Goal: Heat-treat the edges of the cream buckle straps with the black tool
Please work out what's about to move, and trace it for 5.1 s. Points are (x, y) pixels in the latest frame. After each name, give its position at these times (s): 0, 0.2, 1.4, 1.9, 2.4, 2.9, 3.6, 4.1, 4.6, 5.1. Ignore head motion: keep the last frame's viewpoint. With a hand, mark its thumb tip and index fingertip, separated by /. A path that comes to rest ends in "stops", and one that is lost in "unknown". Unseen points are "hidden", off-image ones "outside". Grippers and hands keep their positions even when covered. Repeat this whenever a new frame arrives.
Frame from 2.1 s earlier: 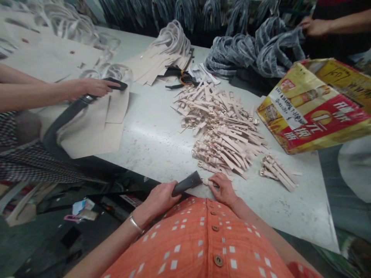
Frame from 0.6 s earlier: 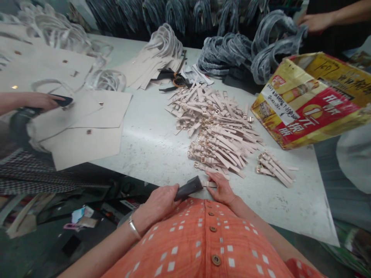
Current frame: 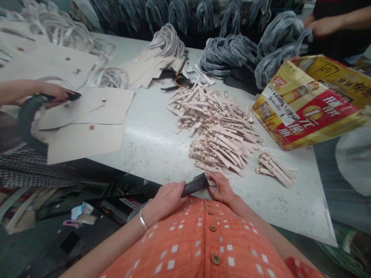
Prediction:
black handheld tool: (193, 185) (193, 183) (183, 185) (190, 192) (192, 194) (195, 190) (201, 187) (186, 185) (184, 186) (182, 188)
cream buckle strap: (213, 182) (213, 182) (209, 186) (213, 188) (215, 188) (216, 187) (221, 186) (263, 176) (274, 178) (274, 178)
cream buckle strap: (208, 168) (208, 168) (208, 168) (208, 168) (208, 168) (208, 168) (208, 168) (208, 168) (206, 168) (204, 180)
left hand: (188, 195)/(185, 190) (186, 193)/(184, 190) (177, 197)/(173, 193) (183, 203)/(180, 199) (186, 205)/(182, 202) (191, 202)/(187, 198) (193, 197)/(191, 194) (180, 197)/(177, 194) (178, 199)/(175, 195) (175, 202)/(173, 198)
right hand: (210, 187)/(206, 172) (209, 186)/(208, 170) (213, 187)/(210, 187) (214, 191)/(211, 185) (213, 191)/(211, 181) (214, 191)/(212, 178) (216, 191)/(213, 176) (263, 181)/(263, 172) (211, 176)/(208, 170) (207, 183)/(205, 179)

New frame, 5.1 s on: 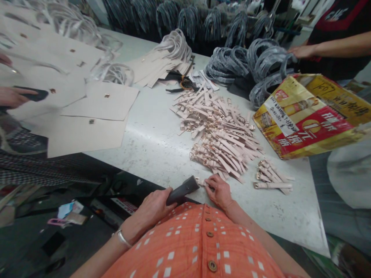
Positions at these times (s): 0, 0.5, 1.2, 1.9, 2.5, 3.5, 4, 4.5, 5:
black handheld tool: (182, 191) (188, 193) (187, 193) (188, 194) (188, 193) (190, 190) (197, 199) (199, 197) (203, 191)
cream buckle strap: (205, 184) (209, 188) (206, 187) (207, 188) (211, 190) (212, 191) (217, 192) (221, 191) (223, 188)
left hand: (174, 204)/(172, 200) (183, 205)/(178, 200) (184, 204)/(178, 200) (187, 205)/(179, 201) (187, 204)/(179, 202) (185, 202)/(181, 199) (188, 213)/(186, 206) (192, 209)/(190, 202) (196, 202)/(191, 198)
right hand: (207, 186)/(205, 183) (208, 191)/(206, 188) (207, 189)/(207, 190) (207, 181)/(207, 183) (213, 193)/(209, 188) (214, 194)/(211, 191) (214, 194)/(211, 188) (217, 193)/(213, 180) (221, 191)/(214, 178)

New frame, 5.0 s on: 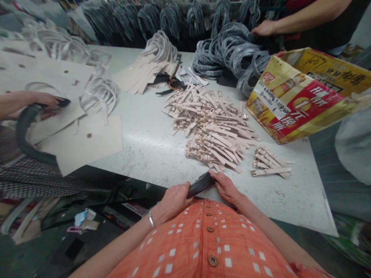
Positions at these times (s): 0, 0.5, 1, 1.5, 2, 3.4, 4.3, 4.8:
black handheld tool: (199, 185) (194, 191) (191, 183) (199, 189) (184, 188) (177, 185) (179, 190) (179, 191)
cream buckle strap: (215, 180) (213, 184) (211, 184) (215, 182) (212, 184) (274, 170) stops
cream buckle strap: hidden hidden hidden hidden hidden (208, 161) (204, 183) (206, 182)
left hand: (192, 197)/(188, 194) (186, 205)/(184, 200) (185, 195)/(181, 193) (189, 201)/(189, 198) (177, 199)/(174, 197) (172, 197)/(169, 195) (173, 204)/(171, 201) (173, 204)/(171, 201)
right hand: (217, 183)/(209, 172) (218, 184)/(209, 172) (218, 184)/(209, 172) (219, 184)/(209, 173) (212, 188)/(208, 177) (212, 167)/(207, 161) (206, 186)/(203, 181) (201, 185)/(202, 182)

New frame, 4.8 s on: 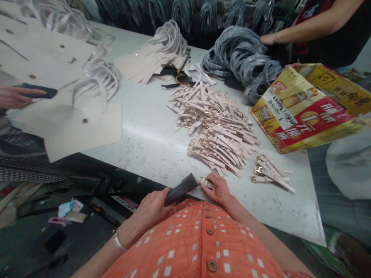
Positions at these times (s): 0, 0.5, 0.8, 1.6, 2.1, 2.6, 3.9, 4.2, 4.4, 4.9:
black handheld tool: (180, 190) (174, 190) (180, 191) (182, 191) (183, 188) (185, 188) (184, 185) (184, 184) (187, 185) (187, 187)
cream buckle strap: (208, 184) (202, 181) (204, 181) (202, 180) (202, 179) (206, 184) (202, 179) (205, 184) stops
right hand: (203, 186)/(204, 183) (203, 185)/(199, 179) (205, 187)/(202, 178) (199, 179)/(201, 181) (200, 181)/(197, 179) (205, 187)/(205, 181) (204, 187)/(201, 182) (208, 190)/(203, 180) (208, 186)/(208, 184) (205, 187)/(206, 187)

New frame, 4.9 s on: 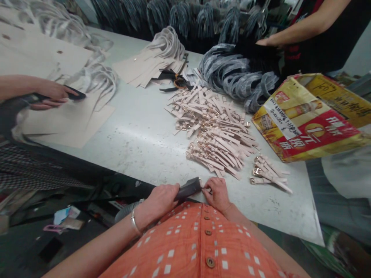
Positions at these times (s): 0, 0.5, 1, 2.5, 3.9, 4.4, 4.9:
black handheld tool: (187, 190) (187, 190) (186, 190) (192, 192) (190, 190) (186, 184) (197, 190)
cream buckle strap: (206, 188) (205, 186) (204, 186) (210, 187) (211, 188) (216, 190) (217, 192)
left hand: (178, 200)/(176, 195) (179, 200)/(176, 196) (176, 200)/(177, 194) (182, 199)/(184, 196) (182, 200)/(179, 197) (178, 197)/(176, 195) (190, 206)/(189, 202)
right hand: (204, 190)/(206, 190) (205, 187)/(206, 188) (206, 186)/(205, 188) (209, 190)/(206, 183) (209, 191)/(207, 181) (214, 178)/(210, 175) (217, 174)/(213, 168)

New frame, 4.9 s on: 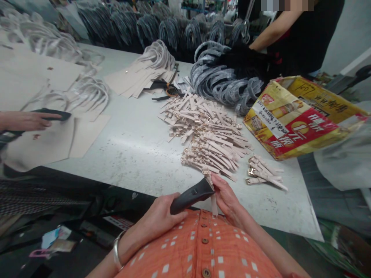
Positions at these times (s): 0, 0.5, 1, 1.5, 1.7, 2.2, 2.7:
black handheld tool: (192, 196) (193, 191) (191, 187) (183, 185) (189, 188) (187, 183) (186, 184)
cream buckle strap: (213, 196) (211, 191) (209, 190) (210, 187) (208, 188) (209, 196) (215, 194)
left hand: (185, 213)/(185, 209) (189, 209)/(187, 205) (188, 204)/(187, 200) (182, 199)/(179, 195) (185, 205)/(184, 199) (187, 198)/(183, 194) (186, 199)/(182, 194)
right hand: (211, 178)/(208, 172) (214, 177)/(211, 168) (212, 175)/(209, 170) (215, 171)/(212, 171) (213, 172)/(209, 171) (211, 178)/(205, 182) (210, 182)/(207, 177)

